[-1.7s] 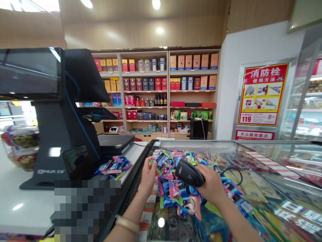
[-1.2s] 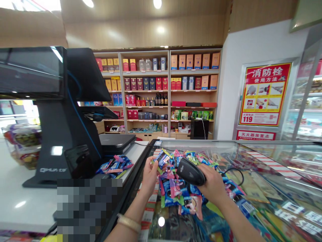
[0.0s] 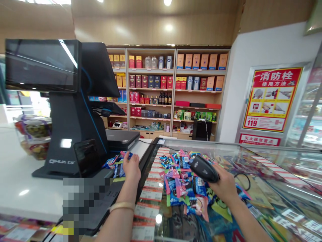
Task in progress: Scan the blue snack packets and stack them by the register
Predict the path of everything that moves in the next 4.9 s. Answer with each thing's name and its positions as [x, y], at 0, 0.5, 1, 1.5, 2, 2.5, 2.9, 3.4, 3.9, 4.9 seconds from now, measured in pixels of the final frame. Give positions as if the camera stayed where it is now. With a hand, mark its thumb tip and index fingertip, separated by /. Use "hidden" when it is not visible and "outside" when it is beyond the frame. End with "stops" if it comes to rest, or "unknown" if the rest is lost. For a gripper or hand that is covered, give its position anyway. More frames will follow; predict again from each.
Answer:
black barcode scanner: [204, 169] [210, 165] [212, 163] [198, 174] [195, 178] [201, 174] [203, 172] [201, 172] stops
blue and pink snack packet: hidden [185, 176] [183, 171] [171, 160] [168, 159] [136, 162] [130, 160] [130, 162] [134, 167] [134, 167]
blue and pink snack packet: hidden hidden hidden hidden hidden hidden hidden hidden [176, 172] [167, 158]
left hand: [135, 154]/[130, 150] [186, 198]/[191, 178] [182, 173]/[182, 164] [165, 158]/[170, 160] [162, 157]/[168, 160] [141, 161]/[138, 160] [133, 163]/[134, 158] [137, 163]/[138, 155] [180, 179]/[177, 163] [169, 163]/[166, 156]
right hand: [210, 175]/[206, 170] [214, 171]/[212, 166] [215, 170]/[214, 166] [204, 178]/[200, 173] [200, 181]/[198, 176] [207, 179]/[204, 173] [208, 178]/[204, 173] [207, 178]/[204, 173] stops

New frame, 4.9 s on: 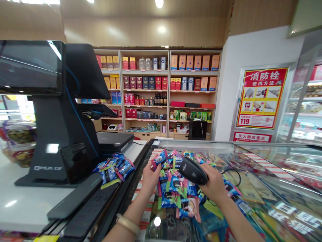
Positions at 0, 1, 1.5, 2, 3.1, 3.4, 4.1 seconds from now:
black barcode scanner: [193, 171] [195, 172] [202, 166] [207, 161] [198, 170] [192, 173] [197, 172]
blue and pink snack packet: [159, 159] [130, 157] [125, 163] [125, 163] [125, 163] [125, 163] hidden
blue and pink snack packet: hidden hidden hidden [176, 183] [160, 162] [161, 164] [130, 158]
left hand: [162, 165]/[159, 157] [136, 159]/[134, 159] [137, 163]/[138, 157] [177, 194]/[180, 173] [156, 159]/[163, 161] [156, 160]/[163, 161] [128, 155]/[130, 153]
right hand: [198, 175]/[195, 172] [200, 177]/[197, 173] [206, 173]/[204, 165] [210, 168]/[210, 165] [203, 174]/[200, 170] [199, 177]/[195, 173] [203, 176]/[200, 171]

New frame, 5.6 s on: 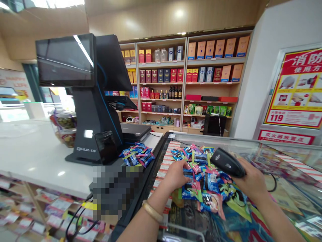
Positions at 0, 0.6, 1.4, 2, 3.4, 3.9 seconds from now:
black barcode scanner: [227, 163] [229, 165] [221, 173] [214, 180] [217, 173] [224, 164]
blue and pink snack packet: [188, 172] [185, 161] [175, 156] [175, 151] [137, 149] hidden
left hand: [189, 180]/[188, 171] [189, 167]/[189, 157] [172, 153]/[174, 151] [174, 151]/[172, 149] [144, 148]/[144, 144] [180, 162]/[177, 155]

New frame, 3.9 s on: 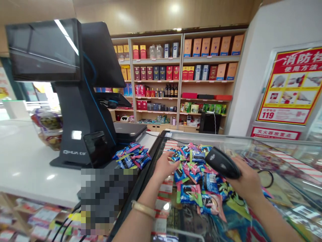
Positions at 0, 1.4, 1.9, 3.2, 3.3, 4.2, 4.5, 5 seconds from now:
black barcode scanner: [222, 163] [213, 170] [213, 171] [210, 171] [210, 171] [213, 172] [214, 171] [214, 168]
blue and green snack packet: [176, 157] [171, 152] [171, 154] [178, 157] [176, 157] [135, 145] [133, 150] hidden
left hand: [178, 162]/[174, 155] [175, 153]/[166, 149] [179, 157]/[172, 150] [171, 162]/[176, 157] [172, 161]/[174, 155] [141, 145]/[140, 145] [145, 149]/[145, 147] [184, 176]/[183, 166]
right hand: [227, 170]/[224, 163] [223, 175]/[215, 168] [222, 175]/[215, 169] [218, 176]/[213, 171] [219, 175]/[214, 170] [219, 176]/[215, 170] [219, 176]/[214, 170] [221, 173]/[217, 167]

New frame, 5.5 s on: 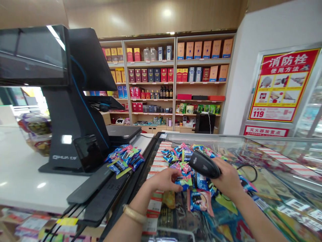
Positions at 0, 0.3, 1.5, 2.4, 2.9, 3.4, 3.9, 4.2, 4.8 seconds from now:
black barcode scanner: [204, 165] [207, 163] [205, 167] [210, 162] [211, 158] [216, 156] [204, 166] stops
blue, pink and green snack packet: [183, 182] [174, 160] [149, 155] [152, 159] stops
pink and blue snack packet: [200, 201] [200, 201] [200, 201] [200, 201] [201, 200] [181, 164] [173, 159] [173, 159] [146, 151]
left hand: [182, 191]/[184, 182] [173, 159]/[178, 161] [149, 152]/[152, 151] [157, 153]/[158, 152] [199, 218]/[200, 194] [180, 160]/[186, 165] [168, 155]/[177, 158] [169, 155]/[177, 159] [154, 152]/[151, 152]
right hand: [211, 170]/[207, 165] [214, 169]/[210, 164] [211, 171]/[207, 166] [215, 168]/[212, 163] [216, 165]/[214, 161] [218, 164]/[218, 157] [212, 171]/[207, 167] stops

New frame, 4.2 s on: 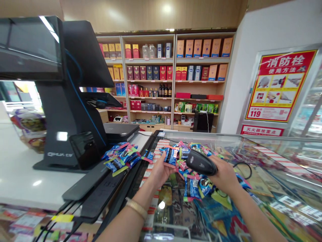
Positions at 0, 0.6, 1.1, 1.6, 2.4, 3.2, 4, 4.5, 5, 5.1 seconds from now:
black barcode scanner: [201, 163] [203, 163] [204, 163] [210, 156] [208, 157] [200, 165] [203, 165] [204, 164] stops
pink and blue snack packet: [171, 157] [143, 149] [140, 155] [142, 154] [142, 154] [142, 154] hidden hidden hidden hidden
blue and pink snack packet: [192, 188] [192, 188] [192, 188] [192, 184] [169, 158] [167, 156] [138, 146] [140, 150] [142, 153] [142, 153]
left hand: [166, 153]/[174, 157] [151, 150]/[148, 150] [146, 153]/[148, 150] [193, 194]/[191, 171] [177, 161]/[169, 157] [172, 159]/[166, 154] [145, 147]/[139, 146] [145, 152]/[143, 148] unknown
right hand: [207, 168]/[204, 165] [208, 168]/[205, 163] [210, 168]/[205, 163] [214, 162]/[212, 157] [213, 164]/[211, 158] [207, 169]/[203, 166] [209, 170]/[205, 165] stops

